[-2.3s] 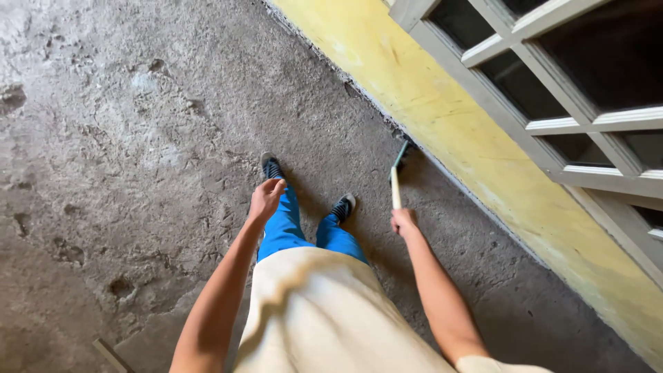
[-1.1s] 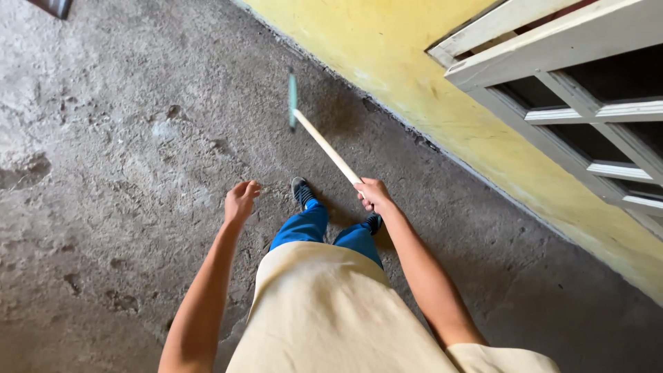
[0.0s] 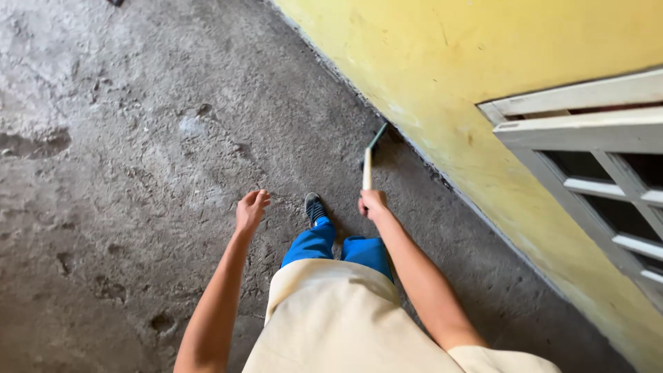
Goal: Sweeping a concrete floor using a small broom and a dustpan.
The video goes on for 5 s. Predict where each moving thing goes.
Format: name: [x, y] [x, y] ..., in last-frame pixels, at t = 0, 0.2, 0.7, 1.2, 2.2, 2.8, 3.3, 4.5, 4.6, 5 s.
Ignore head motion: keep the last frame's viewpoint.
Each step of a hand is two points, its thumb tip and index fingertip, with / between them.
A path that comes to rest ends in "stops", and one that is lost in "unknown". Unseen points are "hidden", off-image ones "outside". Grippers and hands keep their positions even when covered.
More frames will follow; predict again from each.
small broom with green head and pale handle: [368, 166] [318, 133] [365, 178] [349, 174] [383, 223] [328, 160] [312, 155] [244, 94] [243, 119] [256, 132]
left hand: [263, 190]/[266, 191] [263, 192]/[267, 194] [271, 194]/[274, 196] [276, 213]/[280, 215] [314, 243]/[316, 239] [284, 235]/[288, 232] [254, 223]/[259, 221] [225, 193]/[232, 191] [223, 185]/[230, 183] [223, 200]/[230, 199]
right hand: [361, 191]/[361, 197] [344, 174]/[343, 177] [369, 200]/[368, 204] [408, 209]/[407, 198] [426, 207]/[427, 204] [385, 164]/[387, 157] [361, 154]/[365, 148] [298, 82]/[302, 79] [296, 94]/[296, 93] [295, 102]/[299, 95]

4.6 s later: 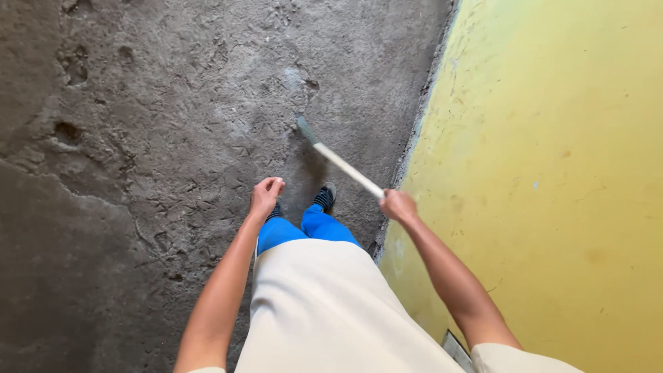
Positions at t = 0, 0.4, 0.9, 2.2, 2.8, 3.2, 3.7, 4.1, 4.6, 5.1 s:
small broom with green head and pale handle: [340, 163] [332, 173] [320, 155] [175, 180] [280, 137] [163, 178] [249, 124] [190, 149] [185, 133] [221, 82]
left hand: [280, 179]/[283, 180] [267, 185]/[269, 187] [251, 188]/[255, 189] [140, 187]/[151, 187] [142, 189]/[152, 191] [132, 188]/[143, 188] [116, 198]/[127, 198] [126, 187]/[138, 187] [114, 196]/[125, 196] [125, 141]/[134, 143]
right hand: [383, 199]/[382, 196] [373, 194]/[378, 193] [370, 189]/[375, 187] [234, 193]/[243, 191] [305, 169]/[315, 171] [222, 192]/[231, 192] [282, 154]/[295, 154] [244, 166]/[253, 165] [240, 147]/[241, 143] [270, 109]/[275, 105]

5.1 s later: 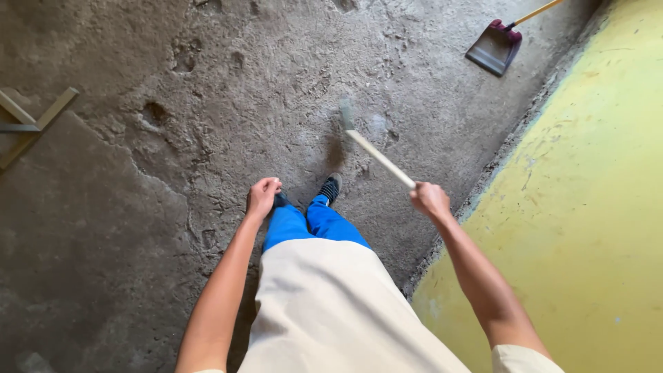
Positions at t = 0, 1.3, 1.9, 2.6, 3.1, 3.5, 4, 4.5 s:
small broom with green head and pale handle: [373, 151] [288, 93] [354, 89] [327, 91] [449, 122] [416, 129] [467, 136] [439, 150]
left hand: [276, 180]/[279, 180] [211, 113]/[216, 118] [236, 90]/[239, 95] [288, 70]/[289, 77] [305, 70]/[303, 77] [340, 68]/[337, 76] [356, 56]/[353, 64] [419, 45]/[410, 52]
right hand: [416, 192]/[414, 185] [328, 145]/[331, 142] [383, 133]/[387, 131] [362, 134]/[360, 130] [455, 165]/[457, 167] [427, 179]/[428, 181] [456, 175]/[456, 179] [444, 191]/[446, 196]

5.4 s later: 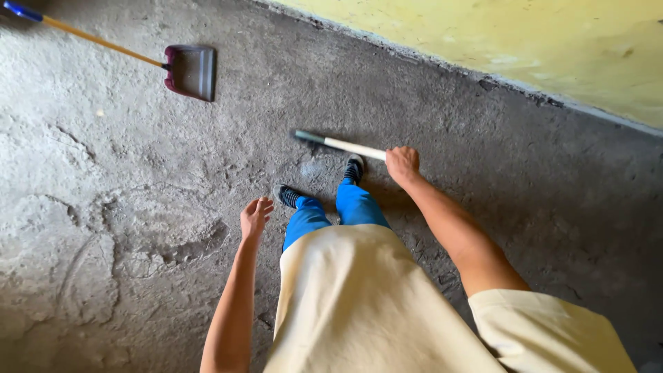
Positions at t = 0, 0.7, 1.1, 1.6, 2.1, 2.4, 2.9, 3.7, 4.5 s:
small broom with green head and pale handle: [347, 146] [464, 170] [474, 174] [455, 161] [466, 148] [429, 133] [532, 134] [486, 119] [455, 110]
left hand: [263, 197]/[268, 198] [327, 154]/[327, 155] [339, 154]/[332, 156] [331, 152]/[328, 153] [332, 149]/[329, 150] [324, 148]/[323, 150] [318, 153]/[317, 155] [336, 136]/[334, 138] [314, 153]/[315, 155]
right hand: [388, 159]/[391, 158] [478, 217]/[479, 219] [460, 200]/[460, 203] [470, 203]/[470, 206] [461, 181]/[463, 183] [453, 175]/[456, 168] [515, 167]/[518, 169] [487, 162]/[489, 161] [467, 152]/[466, 151]

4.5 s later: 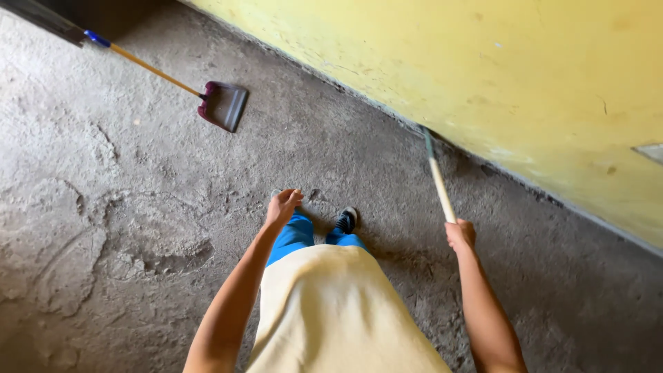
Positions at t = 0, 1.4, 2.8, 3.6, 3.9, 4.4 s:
small broom with green head and pale handle: [438, 180] [358, 176] [418, 193] [368, 180] [408, 183] [362, 168]
left hand: [298, 190]/[299, 192] [277, 206]/[278, 207] [318, 203]/[318, 204] [315, 198]/[313, 199] [317, 198]/[317, 200] [309, 193]/[309, 195]
right hand: [444, 220]/[444, 219] [385, 203]/[387, 203] [441, 219]/[447, 230] [402, 210]/[405, 213] [418, 209]/[421, 212] [398, 199]/[399, 202]

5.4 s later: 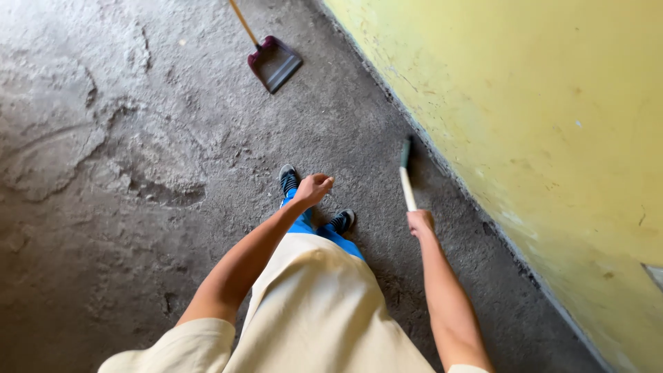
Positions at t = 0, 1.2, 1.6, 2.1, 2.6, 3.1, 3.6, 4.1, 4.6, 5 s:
small broom with green head and pale handle: [405, 182] [441, 204] [383, 185] [427, 202] [381, 147] [380, 143] [399, 136] [384, 137] [408, 159] [407, 152]
left hand: [332, 179]/[331, 181] [329, 173]/[329, 176] [313, 176]/[314, 178] [322, 170]/[324, 173] [301, 146]/[303, 151] [290, 122]/[293, 129] [288, 106]/[292, 114] [295, 114]/[297, 123] [297, 120]/[300, 128] [301, 115]/[303, 123]
right hand: [411, 215]/[410, 217] [435, 243]/[432, 243] [385, 220]/[383, 223] [415, 235]/[413, 234] [386, 186]/[384, 188] [380, 170]/[378, 173] [398, 174]/[395, 179] [392, 182]/[390, 183] [398, 183]/[395, 188] [409, 193]/[408, 198]

